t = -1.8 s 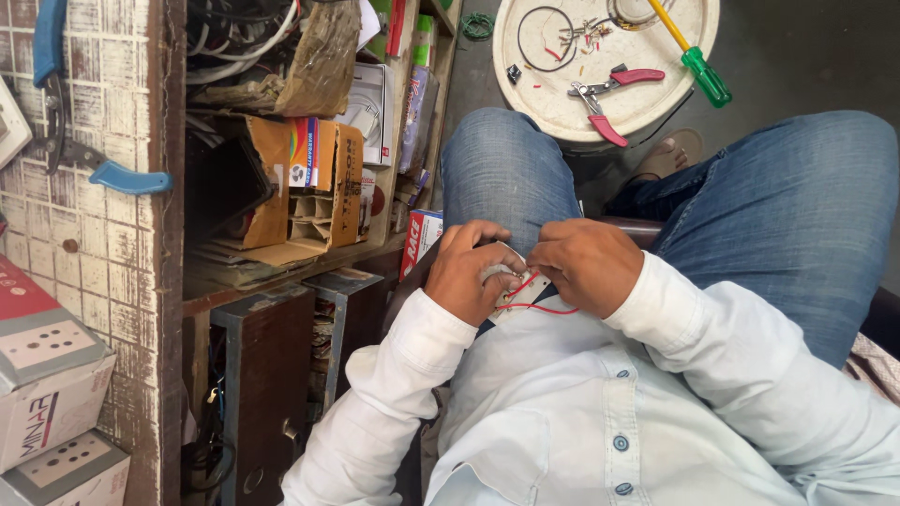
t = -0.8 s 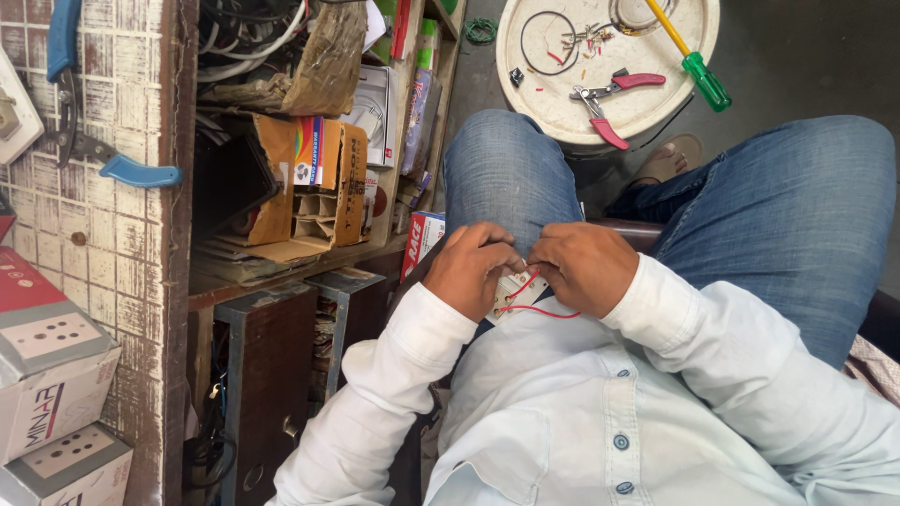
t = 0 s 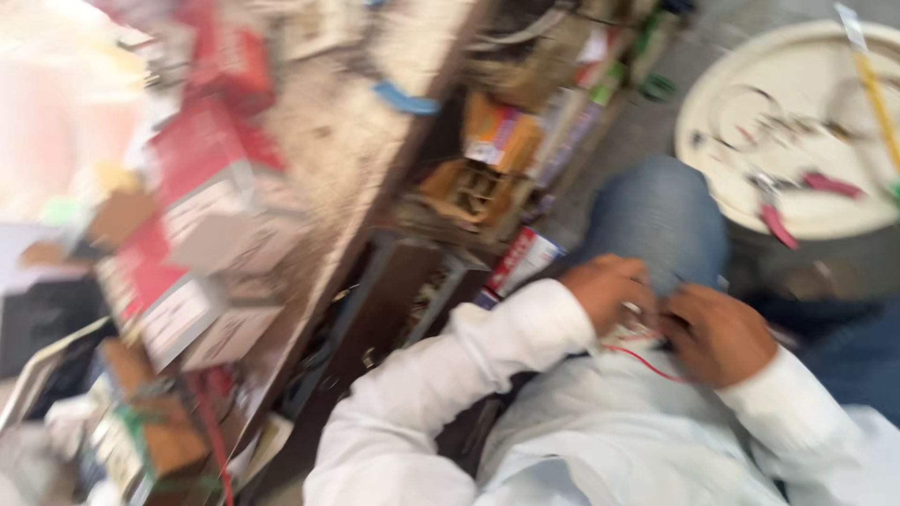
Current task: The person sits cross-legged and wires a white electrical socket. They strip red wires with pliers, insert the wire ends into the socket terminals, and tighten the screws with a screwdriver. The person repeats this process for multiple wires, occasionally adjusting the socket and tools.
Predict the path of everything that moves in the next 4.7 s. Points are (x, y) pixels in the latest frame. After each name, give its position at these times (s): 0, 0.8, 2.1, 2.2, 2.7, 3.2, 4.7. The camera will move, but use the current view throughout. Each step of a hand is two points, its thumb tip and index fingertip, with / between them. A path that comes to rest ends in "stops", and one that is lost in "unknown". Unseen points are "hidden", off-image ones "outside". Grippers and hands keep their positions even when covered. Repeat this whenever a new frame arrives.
white socket plate with switch: (633, 335) (632, 330) (620, 274) (625, 273) (626, 282) (623, 286) (629, 299)
red wire loop: (647, 363) (657, 353) (668, 240) (669, 238) (668, 245) (666, 251) (676, 264)
small yellow screwdriver with green handle: hidden hidden hidden (719, 306) (736, 287) (707, 279) (701, 290)
left hand: (633, 322)/(648, 319) (633, 326)/(643, 314) (625, 259)/(638, 240) (629, 265)/(639, 246) (631, 265)/(641, 254) (627, 268)/(640, 260) (634, 278)/(651, 272)
right hand: (660, 325)/(661, 317) (665, 315)/(668, 288) (715, 341)/(723, 335) (716, 332)/(731, 318) (757, 312)/(759, 288) (748, 304)/(720, 280) (748, 325)/(712, 287)

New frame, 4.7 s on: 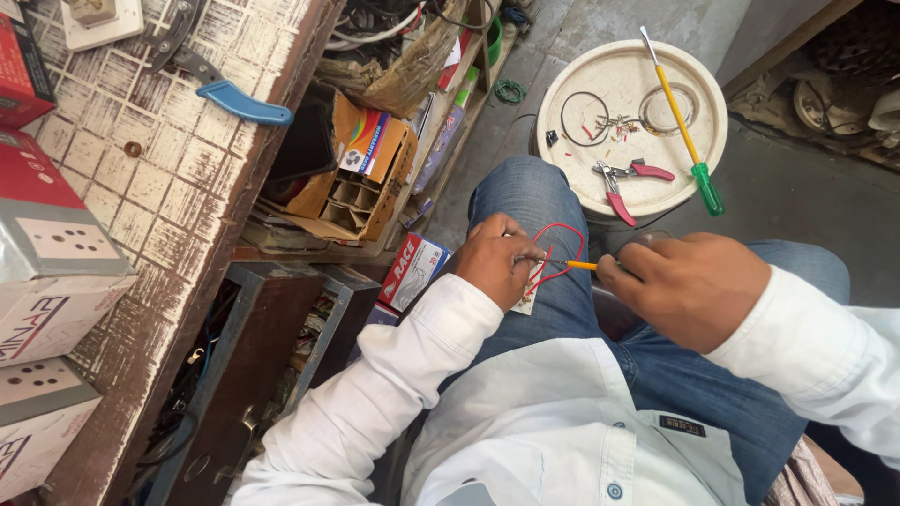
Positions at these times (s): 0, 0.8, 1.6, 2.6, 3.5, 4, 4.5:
red wire loop: (560, 245) (560, 231) (566, 239) (529, 226) (531, 222) (537, 225) (543, 223)
small yellow screwdriver with green handle: (591, 267) (606, 310) (600, 318) (680, 204) (666, 167) (636, 165) hidden
red-handled wire stripper pliers: (623, 181) (623, 181) (623, 181) (623, 181) (623, 181) (623, 181) (613, 151)
left hand: (525, 264)/(539, 256) (528, 305)/(538, 287) (536, 302)/(545, 296) (534, 326)/(532, 294) (527, 272)/(521, 229) (544, 280)/(546, 270) (545, 274)/(546, 265)
right hand: (634, 294)/(599, 263) (617, 337)/(615, 308) (606, 346)/(625, 332) (670, 226)/(672, 212) (651, 183)/(658, 176) (630, 182)/(637, 167) (610, 177)/(613, 153)

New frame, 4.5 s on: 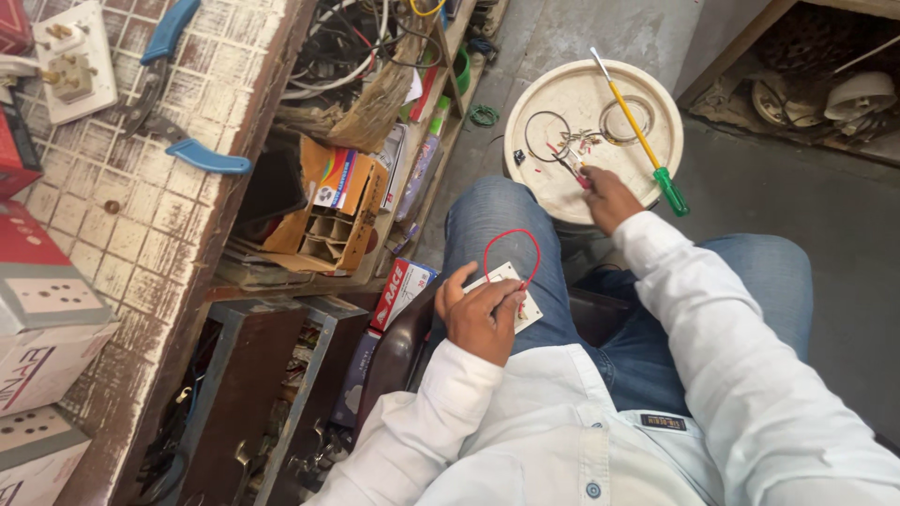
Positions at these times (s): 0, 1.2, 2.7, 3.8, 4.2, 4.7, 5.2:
white socket plate with switch: (506, 297) (513, 268) (510, 271) (519, 296) (509, 293) stops
red wire loop: (513, 246) (509, 216) (504, 217) (502, 236) (494, 236) (501, 231) (494, 228)
red-handled wire stripper pliers: (578, 170) (560, 276) (591, 172) (610, 180) stops
left hand: (520, 295)/(520, 286) (521, 268)/(521, 257) (511, 261)/(508, 254) (505, 282)/(511, 275) (497, 284)/(486, 288) (502, 284)/(482, 273) (493, 270)/(495, 265)
right hand: (585, 192)/(585, 169) (583, 300)/(553, 247) (584, 199)/(604, 152) (513, 287)/(512, 273) (508, 292)/(523, 288) (501, 288)/(523, 283) (506, 284)/(506, 273)

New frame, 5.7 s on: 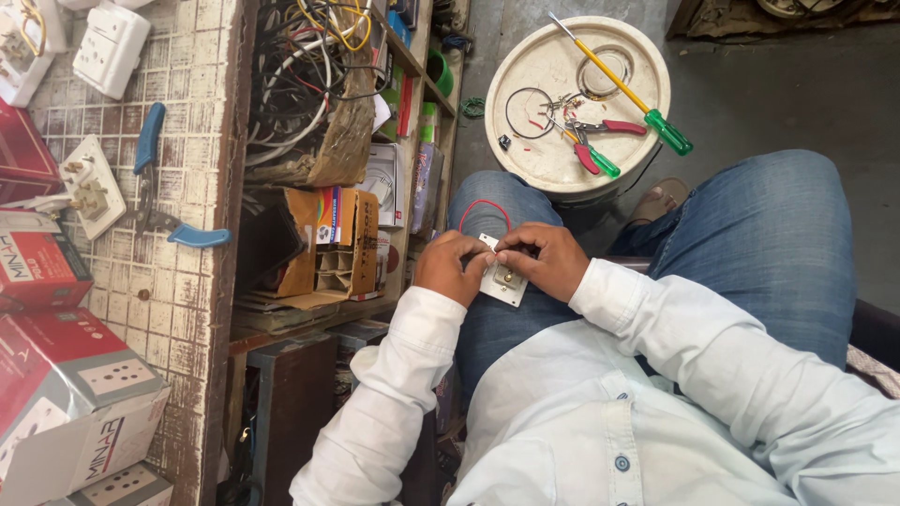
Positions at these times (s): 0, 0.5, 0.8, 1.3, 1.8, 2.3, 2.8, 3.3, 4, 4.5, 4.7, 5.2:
left hand: (493, 256)/(487, 250) (491, 254)/(484, 252) (491, 252)/(486, 241) (472, 248)/(476, 239) (490, 278)/(484, 250) (493, 270)/(494, 259) (488, 286)/(481, 254) (489, 285)/(483, 258) (491, 275)/(493, 267) (497, 271)/(488, 278) (490, 274)/(476, 260) (483, 263)/(477, 262)
right hand: (505, 258)/(501, 251) (506, 258)/(508, 253) (505, 257)/(509, 254) (504, 264)/(504, 258) (504, 267)/(502, 261) (507, 270)/(507, 264) (505, 269)/(505, 263) (504, 269)/(502, 264) (507, 275)/(505, 273) stops

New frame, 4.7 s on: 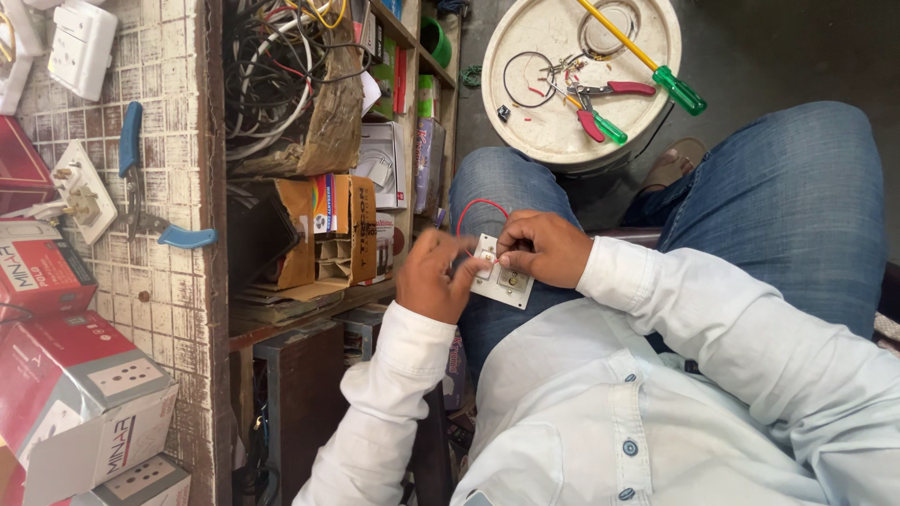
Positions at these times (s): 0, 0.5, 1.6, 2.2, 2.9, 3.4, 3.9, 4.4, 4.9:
red wire loop: (480, 208) (480, 213) (490, 214) (488, 213) (489, 213) (501, 226) (527, 216) (523, 209) (517, 209)
small yellow screwdriver with green handle: (596, 118) (596, 118) (596, 118) (596, 118) (596, 118) (596, 118) (595, 110) (537, 247) (515, 256)
left hand: (486, 264)/(471, 251) (481, 251)/(474, 251) (496, 274)/(484, 254) (498, 273)/(482, 256) (497, 269)/(485, 256) (491, 266)/(489, 253) (513, 251)/(505, 236) (506, 247)/(507, 231) (506, 245)/(510, 231)
right hand: (505, 263)/(504, 257) (504, 264)/(506, 258) (510, 262)/(513, 255) (507, 260)/(512, 256) (502, 261)/(506, 257) (585, 145)/(588, 139) (613, 116)/(610, 104) (608, 249)/(599, 227) (585, 255)/(579, 235)

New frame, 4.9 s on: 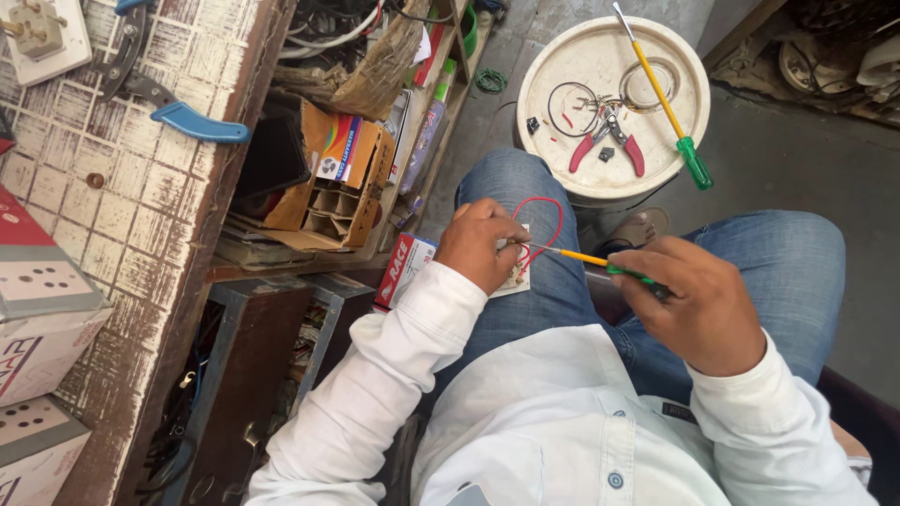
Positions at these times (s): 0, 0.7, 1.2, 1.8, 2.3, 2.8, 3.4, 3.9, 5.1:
white socket plate with switch: (509, 261) (511, 267) (509, 268) (524, 261) (573, 283) (535, 245) (523, 202) outside hidden
red wire loop: (540, 218) (541, 220) (540, 224) (576, 220) (618, 242) (591, 260) hidden hidden hidden
small yellow screwdriver with green handle: (602, 263) (573, 262) (571, 263) (639, 227) (786, 186) (698, 237) (749, 228) (603, 212) (643, 230)
left hand: (516, 250)/(526, 238) (517, 253)/(527, 239) (515, 256)/(525, 237) (540, 259)/(512, 194) (526, 234)/(592, 217) (583, 245)/(520, 198) (513, 218)/(494, 198) outside (448, 211)/(398, 120)
right hand: (618, 281)/(619, 262) (596, 270)/(610, 251) (588, 270)/(597, 252) (596, 225)/(604, 223) (691, 227)/(673, 220) (629, 268)/(611, 252) (678, 217)/(658, 194) (570, 217)/(564, 209) (578, 246)/(567, 233)

